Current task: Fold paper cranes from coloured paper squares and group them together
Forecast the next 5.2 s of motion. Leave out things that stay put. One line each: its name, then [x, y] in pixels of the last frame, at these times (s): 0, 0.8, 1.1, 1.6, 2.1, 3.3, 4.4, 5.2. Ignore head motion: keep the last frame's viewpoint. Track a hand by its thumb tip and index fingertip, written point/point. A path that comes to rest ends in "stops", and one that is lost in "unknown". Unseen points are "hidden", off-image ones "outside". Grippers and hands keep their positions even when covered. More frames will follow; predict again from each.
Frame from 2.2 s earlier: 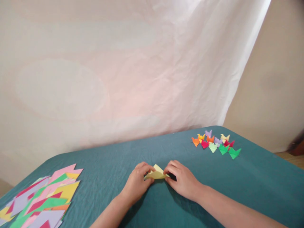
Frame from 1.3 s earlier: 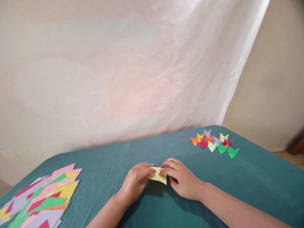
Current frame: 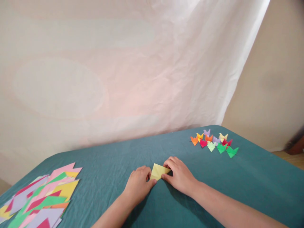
pale yellow paper square: [159, 172] [158, 175] [158, 176] [161, 174] [158, 169] [158, 162] [160, 164] [159, 165]
left hand: [153, 180]/[150, 182] [154, 181]/[152, 184] [151, 180]/[149, 182] [148, 180]/[156, 179] [147, 179]/[153, 178] [153, 168]/[150, 171] [154, 170]/[151, 161] [156, 170]/[154, 174]
right hand: [165, 177]/[165, 169] [166, 179]/[169, 181] [166, 177]/[169, 179] [168, 184]/[162, 162] [165, 174]/[162, 170] [164, 169]/[164, 167] [165, 166]/[166, 170] [165, 170]/[165, 171]

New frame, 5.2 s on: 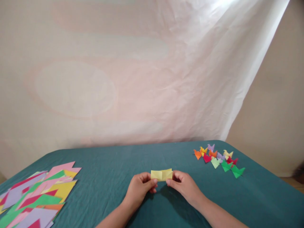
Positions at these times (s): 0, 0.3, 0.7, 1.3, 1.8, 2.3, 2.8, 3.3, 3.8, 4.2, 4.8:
pale yellow paper square: [161, 175] [162, 176] [163, 175] [162, 176] [162, 181] [161, 183] [162, 182] [160, 177] [161, 171] stops
left hand: [159, 180]/[156, 185] [160, 181]/[159, 184] [161, 182]/[160, 186] [161, 182]/[159, 186] [154, 175]/[156, 182] [167, 189]/[158, 168] [162, 181]/[164, 175] [156, 176]/[151, 161] [157, 176]/[156, 180] [158, 177]/[155, 181] [158, 178]/[157, 171]
right hand: [167, 181]/[167, 183] [167, 182]/[165, 182] [168, 179]/[167, 182] [168, 183]/[173, 188] [171, 176]/[166, 178] [167, 186]/[166, 190] [170, 177]/[170, 178] [170, 181]/[165, 179] [169, 177]/[167, 176] [169, 177]/[168, 173] [169, 178]/[170, 182]

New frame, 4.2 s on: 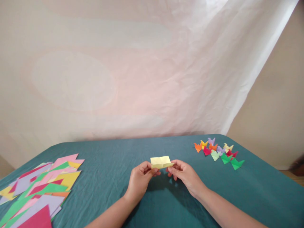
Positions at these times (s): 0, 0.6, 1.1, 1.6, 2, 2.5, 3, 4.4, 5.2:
pale yellow paper square: [161, 162] [162, 164] [163, 166] [163, 170] [163, 169] [163, 167] [163, 165] [163, 175] [164, 178]
left hand: [158, 169]/[155, 172] [158, 169]/[157, 163] [160, 173]/[161, 177] [162, 176]/[163, 180] [165, 173]/[163, 179] [164, 172]/[162, 177] [165, 172]/[163, 176] [162, 172]/[166, 181] [164, 173]/[167, 180]
right hand: [169, 168]/[168, 165] [169, 170]/[170, 173] [168, 169]/[168, 172] [166, 172]/[167, 176] stops

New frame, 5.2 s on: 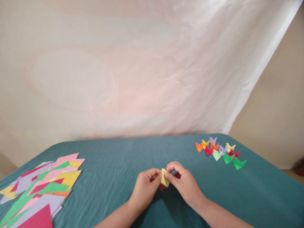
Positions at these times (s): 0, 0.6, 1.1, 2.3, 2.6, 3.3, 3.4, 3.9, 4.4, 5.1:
pale yellow paper square: [164, 178] [166, 179] [163, 172] [164, 170] [164, 170] [165, 172] [165, 172] [167, 179] [166, 183] [165, 179]
left hand: [165, 174]/[168, 180] [168, 176]/[169, 180] [165, 174]/[164, 174] [164, 171]/[165, 176] [165, 173]/[167, 177] [165, 176]/[167, 185] [165, 176]/[167, 185] [164, 175]/[166, 185] [168, 177]/[167, 189] [164, 174]/[166, 186]
right hand: [166, 173]/[168, 176] [167, 173]/[166, 172] [168, 171]/[167, 175] [169, 169]/[166, 167] [169, 169]/[167, 169] [170, 167]/[167, 170] [170, 167]/[167, 171] [168, 172]/[167, 176] [167, 174]/[166, 178] [166, 173]/[166, 178]

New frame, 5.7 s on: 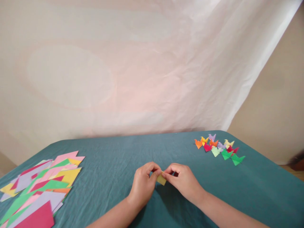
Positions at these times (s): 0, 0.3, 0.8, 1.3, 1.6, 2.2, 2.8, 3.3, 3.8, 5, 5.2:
pale yellow paper square: [161, 179] [157, 170] [161, 174] [152, 164] [161, 172] [164, 171] [163, 173] [163, 172] [164, 178] [160, 166] [160, 166]
left hand: [159, 171]/[161, 176] [154, 164]/[155, 170] [158, 169]/[158, 174] [151, 161]/[149, 166] [160, 166]/[160, 172] [161, 168]/[163, 170] [159, 170]/[161, 173] [161, 173]/[163, 176] [163, 174]/[164, 176] [164, 172]/[161, 173] [164, 170]/[162, 173]
right hand: [164, 174]/[165, 179] [164, 172]/[163, 174] [164, 175]/[168, 181] [167, 171]/[166, 173] [166, 169]/[165, 171] [167, 166]/[166, 167] [167, 169]/[166, 166] [165, 172]/[167, 172] [165, 174]/[164, 176] [165, 173]/[167, 177] [164, 175]/[166, 178]

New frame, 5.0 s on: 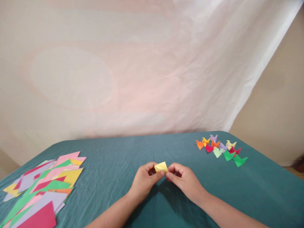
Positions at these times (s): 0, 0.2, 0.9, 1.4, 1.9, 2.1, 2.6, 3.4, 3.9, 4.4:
pale yellow paper square: [161, 167] [162, 167] [162, 169] [162, 171] [163, 174] stops
left hand: [165, 173]/[163, 174] [166, 171]/[164, 174] [166, 173]/[164, 178] [164, 171]/[162, 173] [168, 173]/[166, 178] [169, 174]/[167, 180] [165, 169]/[167, 181] [165, 174]/[163, 181] [163, 172]/[162, 180] [164, 174]/[161, 179]

